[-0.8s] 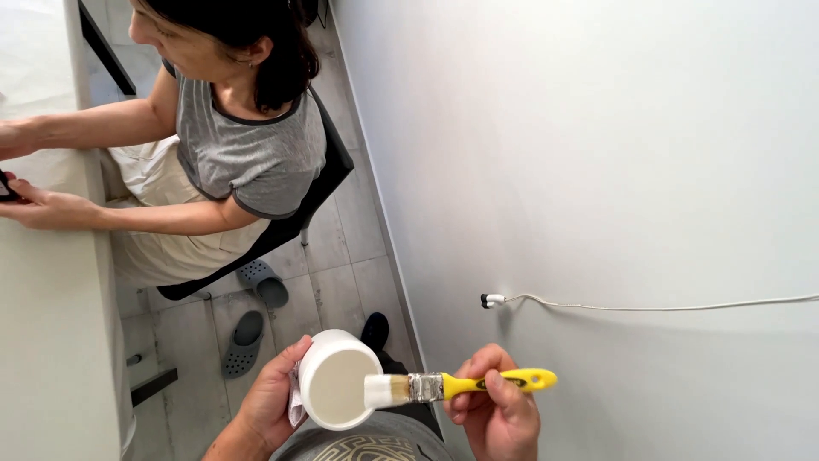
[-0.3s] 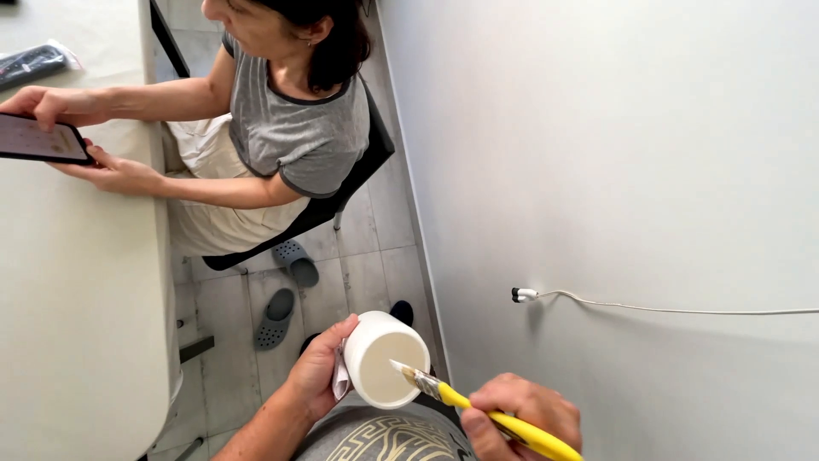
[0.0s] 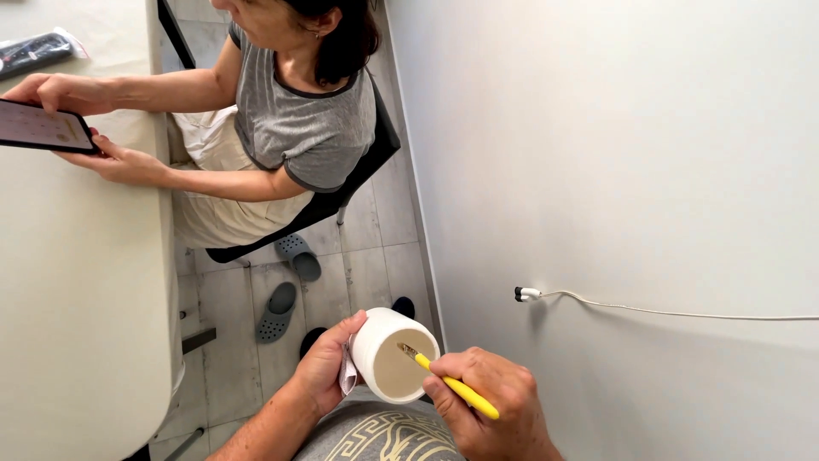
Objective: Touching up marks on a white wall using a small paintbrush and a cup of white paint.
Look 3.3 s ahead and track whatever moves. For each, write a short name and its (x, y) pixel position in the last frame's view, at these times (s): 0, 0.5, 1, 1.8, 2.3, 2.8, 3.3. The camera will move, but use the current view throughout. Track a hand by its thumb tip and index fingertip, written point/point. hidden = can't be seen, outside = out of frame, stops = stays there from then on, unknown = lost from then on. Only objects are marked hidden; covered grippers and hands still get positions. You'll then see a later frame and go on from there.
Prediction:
white paint cup: (395, 356) (395, 352) (381, 348) (382, 351) (391, 355) (395, 347) (387, 336)
yellow-handled paintbrush: (433, 366) (418, 354) (422, 359) (438, 367) (452, 376) (493, 359) (480, 349)
folded white paper: (347, 370) (348, 367) (336, 365) (337, 365) (343, 369) (347, 361) (339, 352)
left hand: (362, 312)/(380, 325) (362, 309)/(379, 321) (350, 306)/(372, 318) (352, 307)/(375, 318) (358, 313)/(377, 323) (363, 305)/(381, 315) (352, 296)/(369, 304)
right hand: (430, 377)/(432, 370) (415, 361)/(418, 355) (415, 378)/(422, 366) (432, 386)/(437, 376) (457, 394)/(458, 379) (534, 356)/(523, 352) (519, 352)/(528, 341)

